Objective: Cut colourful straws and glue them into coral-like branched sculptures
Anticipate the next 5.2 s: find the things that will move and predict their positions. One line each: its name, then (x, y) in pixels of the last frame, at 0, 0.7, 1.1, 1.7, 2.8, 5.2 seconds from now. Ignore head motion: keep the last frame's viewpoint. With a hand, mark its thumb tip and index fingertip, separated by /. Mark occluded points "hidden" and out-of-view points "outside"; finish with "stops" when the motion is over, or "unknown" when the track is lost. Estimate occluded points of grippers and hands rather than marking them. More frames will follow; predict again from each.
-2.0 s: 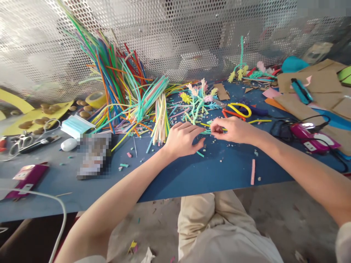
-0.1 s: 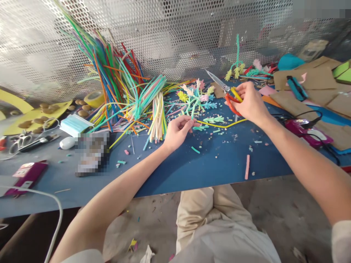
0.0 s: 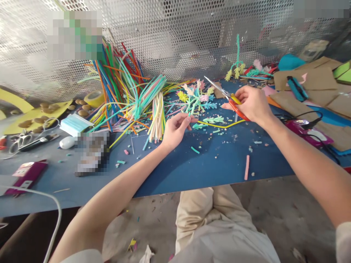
red and yellow scissors: (229, 98) (213, 124) (214, 124) (215, 125) (223, 109) (218, 107)
dark blue glue gun: (245, 108) (245, 108) (245, 108) (245, 108) (245, 108) (236, 112)
left hand: (193, 117)/(193, 120) (188, 116)/(188, 121) (194, 119)/(194, 125) (196, 122)/(195, 126) (197, 127)/(196, 127) (195, 126)/(195, 124)
right hand: (223, 107)/(235, 99) (211, 135)/(216, 122) (211, 136)/(219, 122) (211, 136)/(218, 123) (216, 115)/(213, 113) (227, 123)/(240, 121)

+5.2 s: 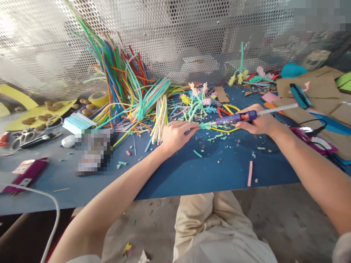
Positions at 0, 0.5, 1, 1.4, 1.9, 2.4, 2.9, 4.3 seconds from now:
dark blue glue gun: (241, 117) (240, 117) (244, 107) (245, 108) (257, 111) stops
right hand: (232, 127)/(244, 126) (231, 127)/(245, 126) (236, 114)/(246, 113) (236, 112)/(234, 109) (212, 138)/(213, 139) (220, 122)/(216, 123) (215, 123)/(213, 125) (215, 123)/(216, 124)

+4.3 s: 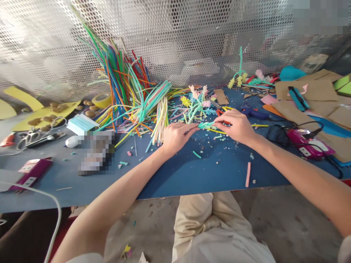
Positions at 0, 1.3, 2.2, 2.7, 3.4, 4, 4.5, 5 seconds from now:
red and yellow scissors: (223, 110) (223, 110) (223, 110) (223, 110) (223, 110) (224, 109) (226, 115) (229, 123)
mint green pipe-cleaner sprig: (205, 126) (205, 126) (205, 126) (205, 127) (206, 126) (202, 122) (198, 119) (201, 122)
left hand: (198, 129)/(197, 125) (197, 129)/(198, 126) (197, 129)/(197, 127) (198, 130)/(198, 127) (198, 129)/(198, 128) (194, 126)/(194, 124) stops
right hand: (213, 125)/(215, 125) (213, 124)/(215, 124) (214, 126)/(215, 124) (214, 125)/(215, 126) (218, 122)/(217, 121) (225, 113)/(229, 107) unknown

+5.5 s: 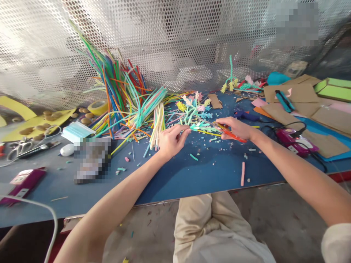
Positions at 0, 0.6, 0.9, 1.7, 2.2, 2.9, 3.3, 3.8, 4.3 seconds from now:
red and yellow scissors: (222, 129) (222, 129) (223, 124) (217, 114) stops
mint green pipe-cleaner sprig: (196, 127) (197, 128) (197, 127) (201, 130) (201, 130) (201, 131) (201, 130) (202, 139) (203, 139)
left hand: (189, 131)/(188, 131) (189, 131)/(189, 131) (189, 131)/(189, 131) (193, 135)/(194, 131) (193, 134)/(194, 131) (193, 135)/(194, 132) (193, 134)/(195, 130) (194, 139)/(196, 139) (194, 139)/(196, 139)
right hand: (218, 138)/(224, 132) (215, 140)/(228, 131) (215, 133)/(232, 128) (210, 131)/(207, 127) (208, 128)/(209, 129) (208, 127)/(209, 130) (208, 128)/(209, 129) (224, 115)/(223, 118) (214, 139)/(213, 136)

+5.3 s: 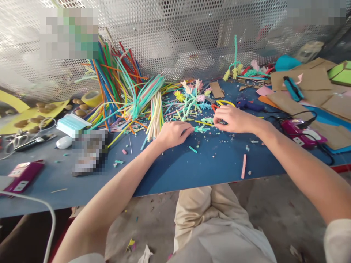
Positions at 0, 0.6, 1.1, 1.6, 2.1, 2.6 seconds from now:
red and yellow scissors: (220, 106) (220, 106) (220, 108) (222, 97) (213, 117) (211, 127)
short green pipe-cleaner snippet: hidden (203, 120) (193, 120) (186, 113) (185, 113) (190, 119)
left hand: (193, 129)/(191, 131) (197, 131)/(194, 123) (190, 122)/(191, 122) (188, 116)/(187, 119) (185, 115)/(185, 117) (191, 119)/(189, 122)
right hand: (215, 125)/(218, 127) (205, 124)/(207, 122) (218, 106)/(220, 101) (219, 99)/(223, 91) (204, 126)/(221, 120) (204, 136)/(219, 130)

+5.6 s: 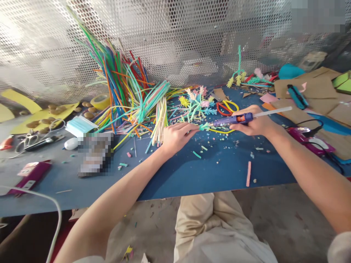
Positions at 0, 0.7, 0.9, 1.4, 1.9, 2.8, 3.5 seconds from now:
dark blue glue gun: (237, 119) (240, 114) (252, 101) (254, 115) stops
mint green pipe-cleaner sprig: (205, 127) (203, 125) (200, 122) (201, 122) (201, 124) (200, 123) (204, 127)
short green pipe-cleaner snippet: (204, 148) (204, 148) (204, 148) (204, 148) (204, 148) (206, 144) (209, 125)
left hand: (198, 132)/(198, 130) (195, 129)/(195, 127) (194, 126)/(192, 124) (194, 126)/(193, 124) (194, 127)/(194, 125) (193, 125)/(193, 125) (196, 131)/(197, 130)
right hand: (228, 129)/(237, 127) (231, 120)/(241, 118) (247, 110)/(256, 102) (206, 147)/(208, 143) (210, 129)/(208, 130) (206, 143)/(208, 145) (214, 126)/(218, 123)

